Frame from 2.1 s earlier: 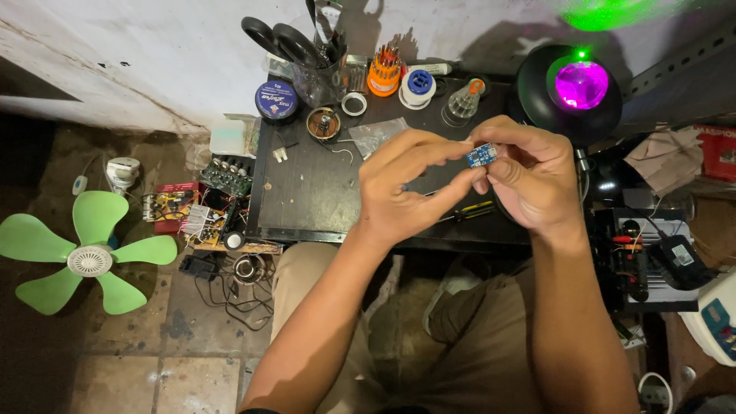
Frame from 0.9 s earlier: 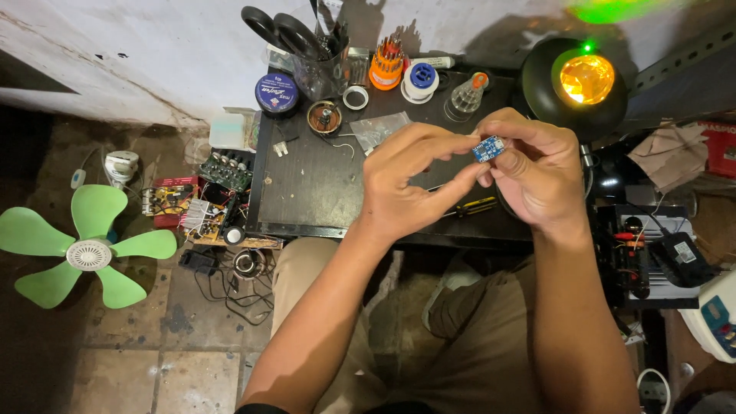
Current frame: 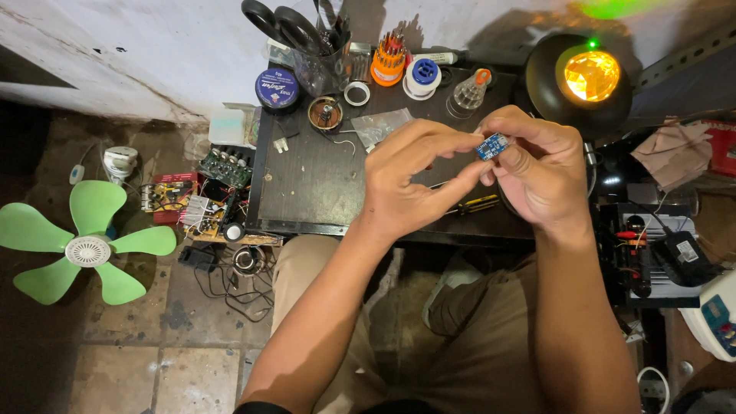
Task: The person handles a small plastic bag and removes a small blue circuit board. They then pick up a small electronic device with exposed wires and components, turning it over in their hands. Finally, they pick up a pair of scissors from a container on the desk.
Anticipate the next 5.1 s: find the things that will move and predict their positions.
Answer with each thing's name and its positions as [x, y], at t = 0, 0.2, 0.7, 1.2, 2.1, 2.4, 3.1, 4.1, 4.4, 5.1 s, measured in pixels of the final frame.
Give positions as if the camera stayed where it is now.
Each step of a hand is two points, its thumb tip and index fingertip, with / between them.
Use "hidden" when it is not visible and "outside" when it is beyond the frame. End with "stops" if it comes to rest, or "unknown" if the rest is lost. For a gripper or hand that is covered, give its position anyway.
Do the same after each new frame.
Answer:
small blue circuit board: [492, 146] [492, 146] [489, 147] [488, 146] [487, 142] [484, 141] [479, 136] [478, 134] [477, 134] [489, 139]
left hand: [489, 157]/[484, 139] [487, 157]/[484, 140] [487, 156]/[481, 139] [487, 156]/[482, 138] [492, 155]/[481, 139] [489, 153]/[477, 139] [486, 149]/[470, 132] [486, 147]/[473, 127] [482, 146]/[474, 128] [490, 151]/[486, 129]
right hand: [504, 154]/[494, 124] [503, 154]/[494, 124] [503, 151]/[492, 125] [499, 156]/[489, 125] [499, 145]/[483, 121] [495, 141]/[477, 118] [490, 136]/[473, 113] [488, 134]/[475, 111] [486, 136]/[476, 113] [495, 145]/[492, 121]

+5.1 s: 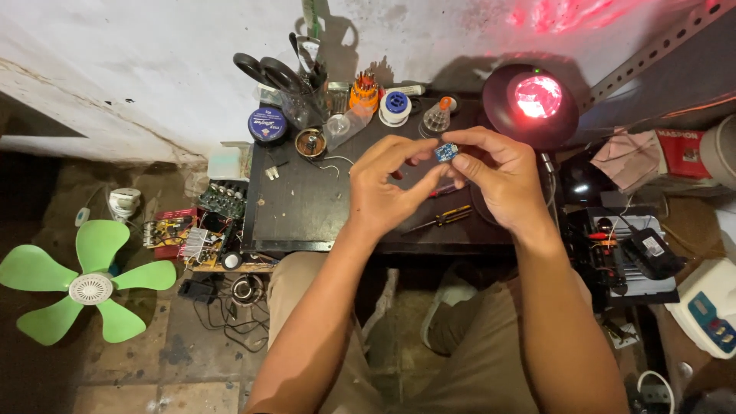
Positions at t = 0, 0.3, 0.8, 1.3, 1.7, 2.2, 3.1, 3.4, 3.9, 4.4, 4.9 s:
small blue circuit board: [445, 152] [454, 155] [451, 155] [450, 156] [449, 155] [450, 157] [441, 168] [430, 173] [407, 163] [400, 159] [400, 159]
small clear plastic bag: [346, 125] [346, 125] [346, 125] [346, 125] [346, 125] [346, 125] [346, 125] [351, 130] [333, 151] [310, 194] [312, 190]
red-handled screwdriver: [443, 191] [443, 191] [443, 191] [443, 191] [443, 191] [443, 191] [443, 191] [443, 191] [443, 191] [443, 191] [428, 210]
left hand: [445, 161]/[438, 143] [449, 166]/[442, 143] [448, 166]/[443, 148] [448, 165]/[442, 149] [446, 165]/[442, 149] [447, 167]/[444, 151] [371, 156]/[359, 130] [355, 156]/[346, 143] [314, 168]/[313, 160] [295, 204]/[295, 201] [311, 183]/[310, 176]
right hand: [453, 157]/[449, 138] [460, 158]/[455, 139] [457, 161]/[453, 141] [456, 158]/[451, 140] [456, 161]/[451, 138] [456, 160]/[452, 141] [445, 178]/[439, 162] [437, 183]/[432, 168] [410, 173]/[410, 160] [422, 202]/[424, 180] [440, 222]/[436, 209]

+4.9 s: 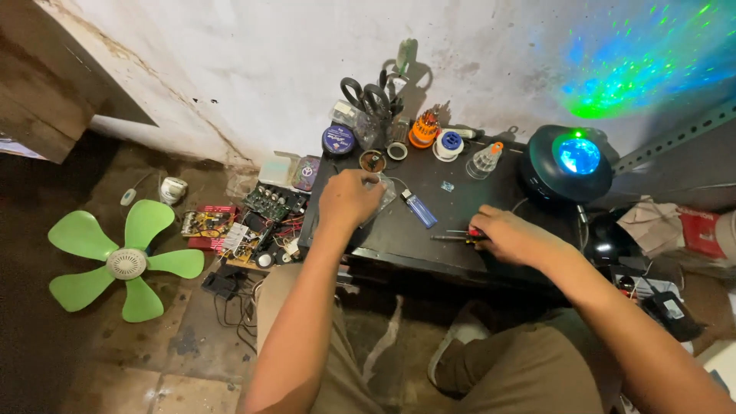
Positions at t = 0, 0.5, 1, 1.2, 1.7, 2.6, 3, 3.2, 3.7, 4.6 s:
small clear plastic bag: [383, 193] [375, 190] [368, 185] [367, 183] [368, 182] [374, 180] stops
red-handled screwdriver: [471, 232] [470, 147] [389, 68] [383, 77] hidden hidden hidden hidden hidden hidden
black and yellow screwdriver: [467, 239] [467, 155] [398, 79] [401, 96] [408, 135] [419, 169] [432, 47] [396, 51] hidden hidden
left hand: [383, 187]/[377, 183] [380, 178]/[373, 171] [376, 178]/[368, 172] [376, 178]/[369, 171] [383, 174]/[369, 160] [376, 159]/[381, 152] [392, 148]/[386, 127] [395, 147]/[384, 116] [392, 147]/[378, 126] [385, 150]/[374, 135]
right hand: [479, 246]/[476, 234] [475, 164]/[475, 158] [431, 62]/[424, 68] [415, 68]/[404, 63] [382, 74]/[382, 63] [435, 170]/[432, 162] [453, 52]/[448, 38] [421, 44]/[420, 40] [404, 48]/[394, 49] [485, 159]/[482, 148]

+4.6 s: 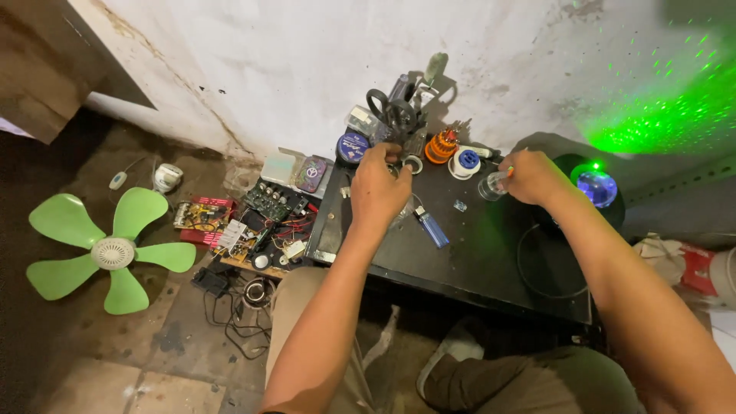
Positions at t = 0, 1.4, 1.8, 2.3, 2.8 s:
clear plastic cover with orange tip: [496, 184] [454, 134] [454, 134] hidden hidden
left hand: [408, 168]/[397, 151] [376, 159]/[374, 143] [417, 215]/[403, 214] [439, 210]/[417, 220] [488, 219]/[471, 230]
right hand: [504, 182]/[500, 170] [481, 152]/[485, 128] [535, 323]/[539, 305] outside outside

